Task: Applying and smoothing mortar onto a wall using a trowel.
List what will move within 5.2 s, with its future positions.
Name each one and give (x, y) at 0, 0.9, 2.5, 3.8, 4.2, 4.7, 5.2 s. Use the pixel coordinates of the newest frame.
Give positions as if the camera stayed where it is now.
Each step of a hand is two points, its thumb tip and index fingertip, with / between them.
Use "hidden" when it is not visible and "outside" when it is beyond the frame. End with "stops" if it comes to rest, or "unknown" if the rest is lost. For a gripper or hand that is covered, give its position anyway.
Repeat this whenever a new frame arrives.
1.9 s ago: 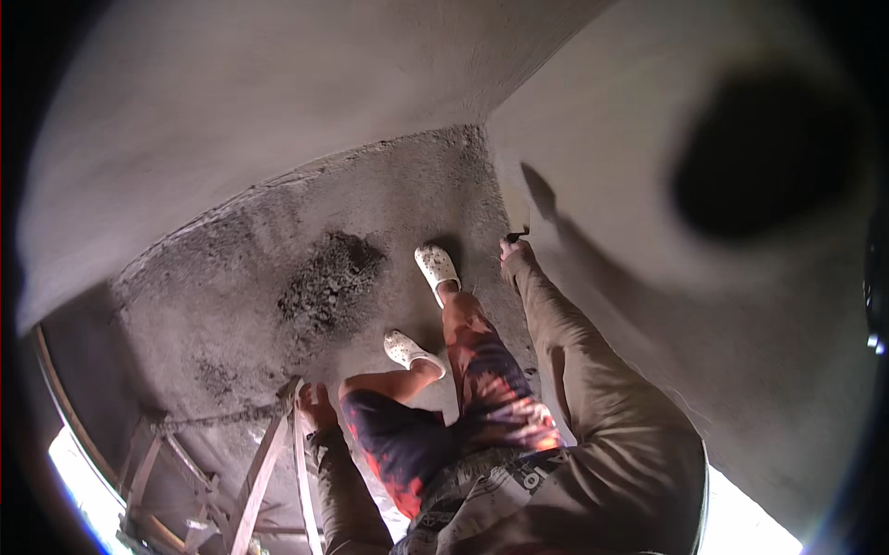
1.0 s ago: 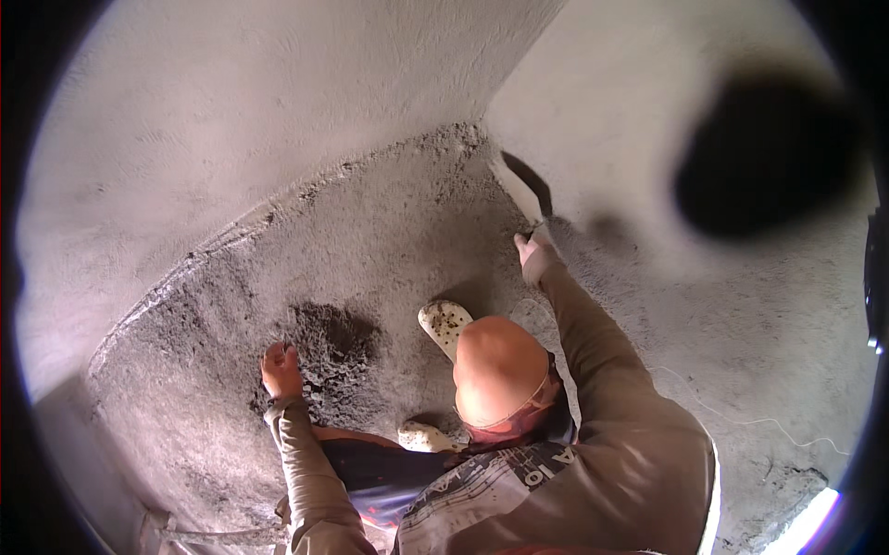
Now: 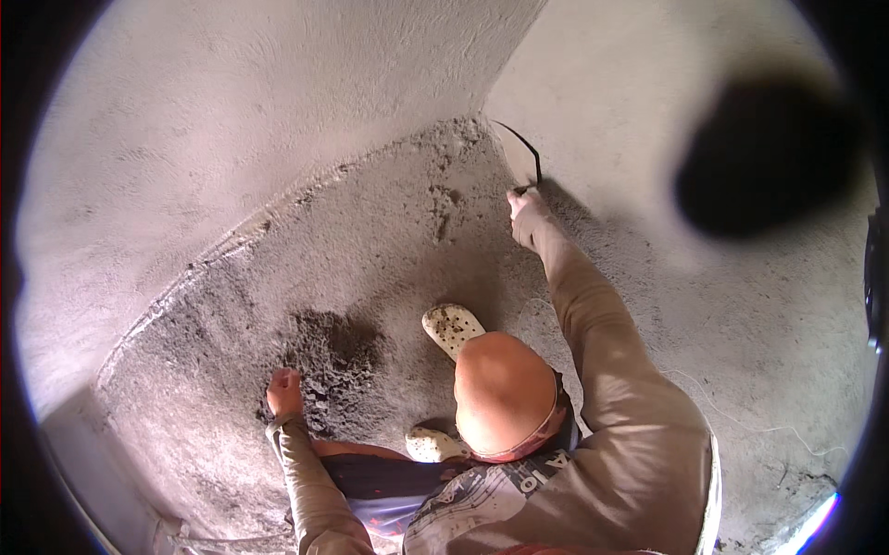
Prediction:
steel trowel with black and yellow handle: (521, 165) (508, 161) (499, 135) (390, 280) (433, 175) (351, 141) (343, 198)
left hand: (292, 374)/(288, 373) (301, 358)/(297, 356) (307, 351)/(307, 352) (295, 356)/(297, 358) (299, 360)/(300, 360) (285, 393)/(285, 392) (288, 392)/(287, 391)
right hand: (505, 193)/(507, 201) (499, 206)/(509, 204) (485, 190)/(486, 180) (437, 292)/(445, 283) (441, 229)/(445, 224) (390, 162)/(398, 150) (415, 195)/(418, 192)

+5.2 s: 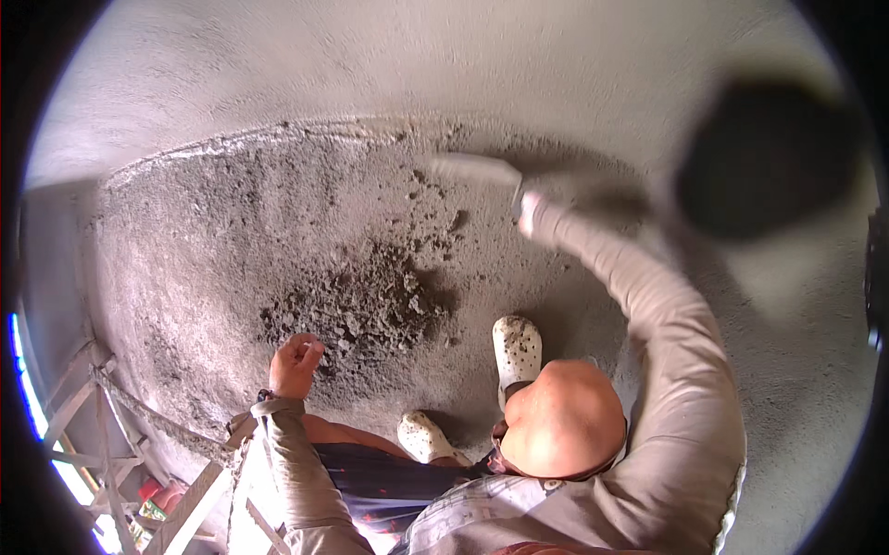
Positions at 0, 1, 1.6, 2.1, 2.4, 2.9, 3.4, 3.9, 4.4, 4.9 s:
steel trowel with black and yellow handle: (489, 171) (447, 224) (418, 196) (441, 111) (418, 166) (374, 212) (365, 232) (510, 134) (470, 151) (402, 182)
left hand: (335, 332)/(331, 328) (325, 356)/(316, 347) (332, 367)/(321, 353) (324, 380)/(312, 366) (330, 375)/(318, 362) (324, 386)/(311, 374) (340, 371)/(330, 361) (340, 362)/(331, 354) (338, 364)/(328, 355) (331, 369)/(320, 359)
right hand: (557, 215)/(559, 214) (493, 254)/(497, 247) (460, 217)/(469, 205) (478, 153)/(483, 153) (464, 194)/(463, 187) (422, 220)/(423, 216) (418, 246)/(419, 238) (533, 188)/(536, 184) (485, 198)/(487, 191) (436, 208)/(438, 205)

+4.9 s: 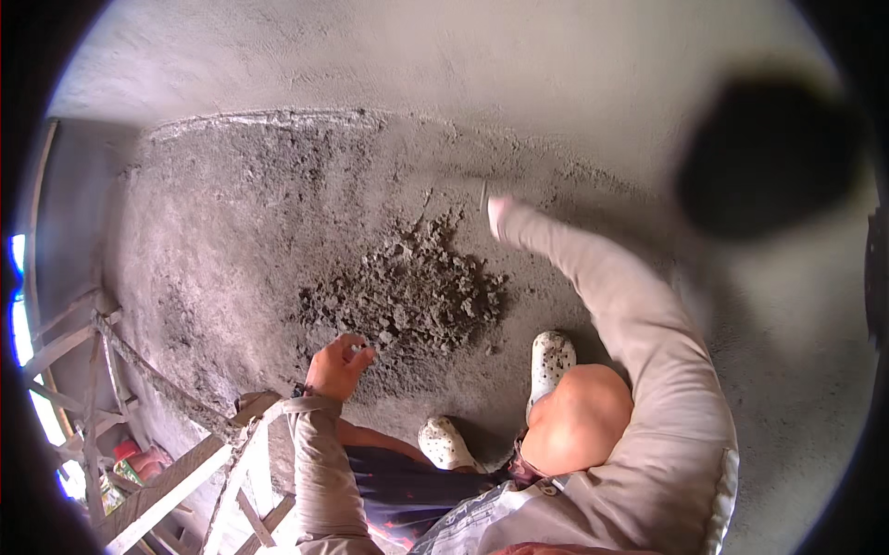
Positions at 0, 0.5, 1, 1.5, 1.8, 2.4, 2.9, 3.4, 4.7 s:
steel trowel with black and yellow handle: (456, 180) (595, 168) (622, 252) (646, 233) (626, 223) (513, 199) (611, 214) (583, 237) (394, 243)
left hand: (371, 352)/(357, 342) (354, 357)/(346, 351) (365, 345)/(357, 338) (363, 338)/(356, 335) (366, 337)/(360, 331) (366, 339)/(361, 332) (354, 354)/(348, 347) (352, 358)/(344, 350) (363, 378)/(359, 369)
right hand: (486, 210)/(487, 208) (616, 211)/(625, 205) (613, 304)/(623, 305) (602, 270)/(599, 265) (580, 268)/(577, 264) (524, 270)/(520, 262) (563, 265)/(564, 265) (585, 276)/(588, 284) (445, 292)/(444, 290)

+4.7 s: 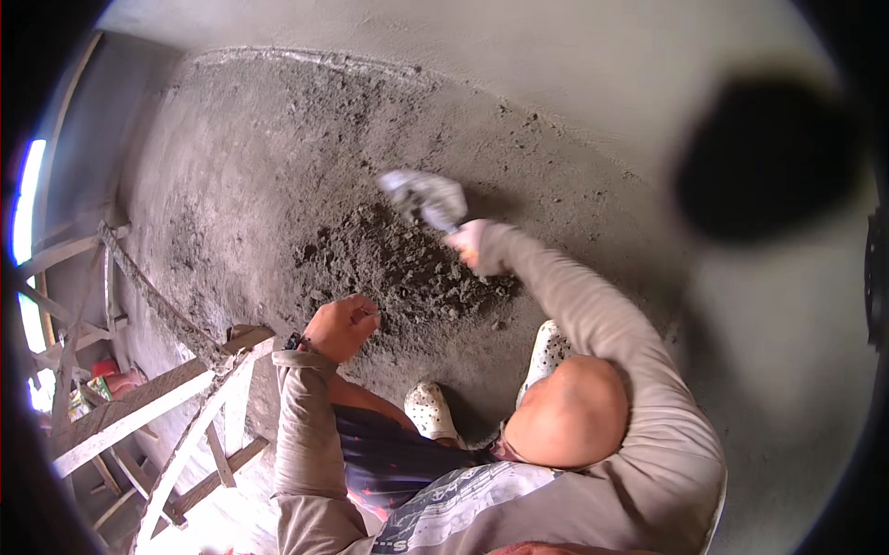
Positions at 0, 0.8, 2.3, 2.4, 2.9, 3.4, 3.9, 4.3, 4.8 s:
steel trowel with black and yellow handle: (432, 200) (466, 275) (558, 114) (530, 150) (625, 190) (644, 248) (599, 241) (491, 109) (390, 88)
left hand: (373, 322)/(371, 313) (365, 316)/(363, 305) (364, 319)/(361, 315) (371, 316)/(369, 311) (369, 313)/(368, 310) (377, 307)/(374, 302) (378, 305)/(378, 300) (417, 264)/(419, 262) (405, 186)/(398, 179)
right hand: (471, 258)/(470, 256) (482, 325)/(491, 326) (568, 172)/(575, 164) (567, 204)/(570, 200) (636, 244)/(638, 237) (597, 288)/(606, 287) (574, 299)/(580, 294) (530, 175)/(543, 169) (412, 134)/(423, 137)

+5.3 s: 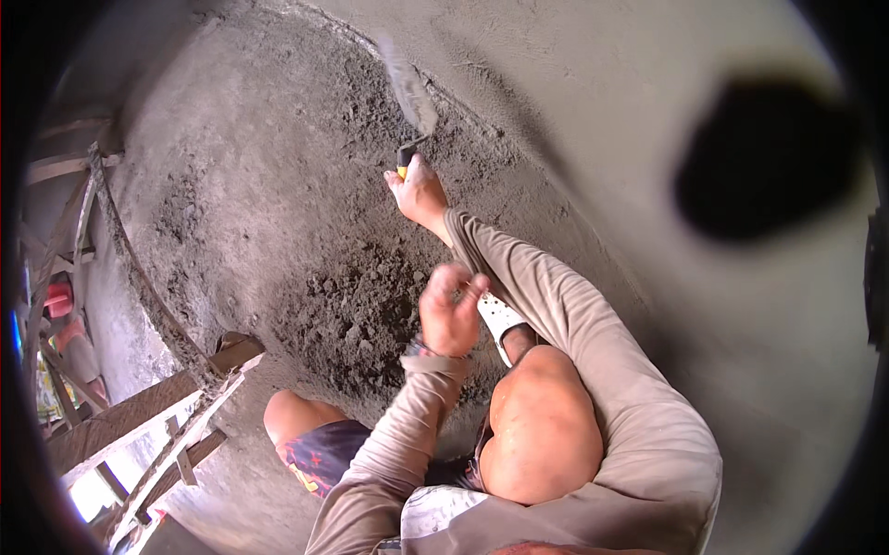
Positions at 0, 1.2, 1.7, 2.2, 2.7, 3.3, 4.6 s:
steel trowel with black and yellow handle: (413, 100) (517, 156) (474, 171) (483, 126) (437, 154) (445, 95) (374, 123)
left hand: (485, 277)/(473, 277) (258, 364)/(256, 362) (261, 367)/(259, 364) (261, 372)/(260, 370) (273, 376)/(271, 373) (273, 395)/(271, 392) (285, 393)/(283, 392)
right hand: (386, 176)/(397, 174) (526, 203)/(534, 200) (489, 226)/(498, 222) (488, 172)/(498, 175) (452, 207)/(464, 202) (451, 153)/(460, 151) (409, 172)/(416, 171)

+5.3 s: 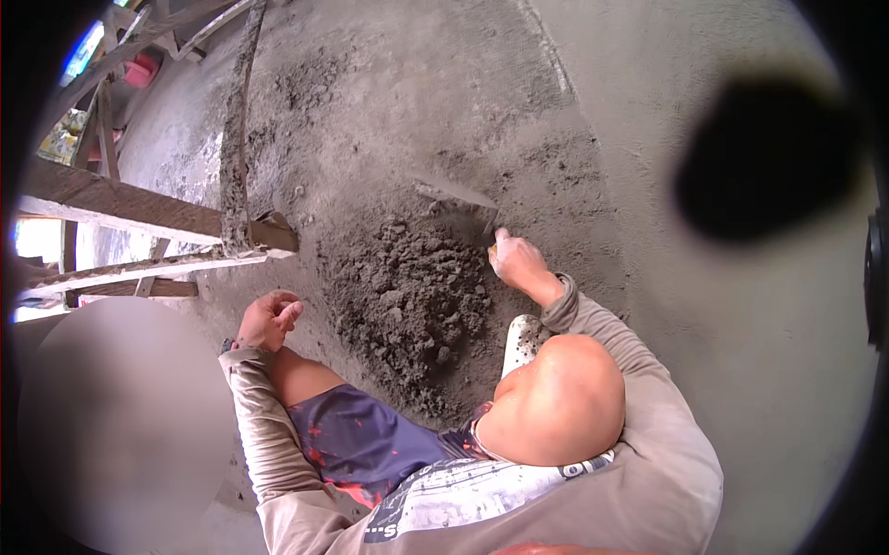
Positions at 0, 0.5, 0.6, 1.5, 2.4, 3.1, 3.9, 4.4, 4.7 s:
steel trowel with black and yellow handle: (467, 198) (594, 147) (606, 149) (518, 238) (569, 275) (579, 97) (567, 101) (578, 155) (520, 238)
left hand: (298, 302)/(295, 299) (289, 306)/(287, 305) (297, 300)/(293, 297) (297, 291)/(296, 291) (296, 289)/(293, 288) (283, 327)/(278, 325) (289, 324)/(286, 323) (286, 314)/(284, 313) (288, 304)/(287, 305)
right hand: (495, 246)/(504, 237) (582, 196)/(592, 194) (591, 205)/(597, 197) (527, 297)/(538, 291) (551, 324)/(560, 321) (562, 127)/(567, 140) (558, 141)/(567, 137) (557, 212)/(566, 209) (528, 286)/(540, 276)

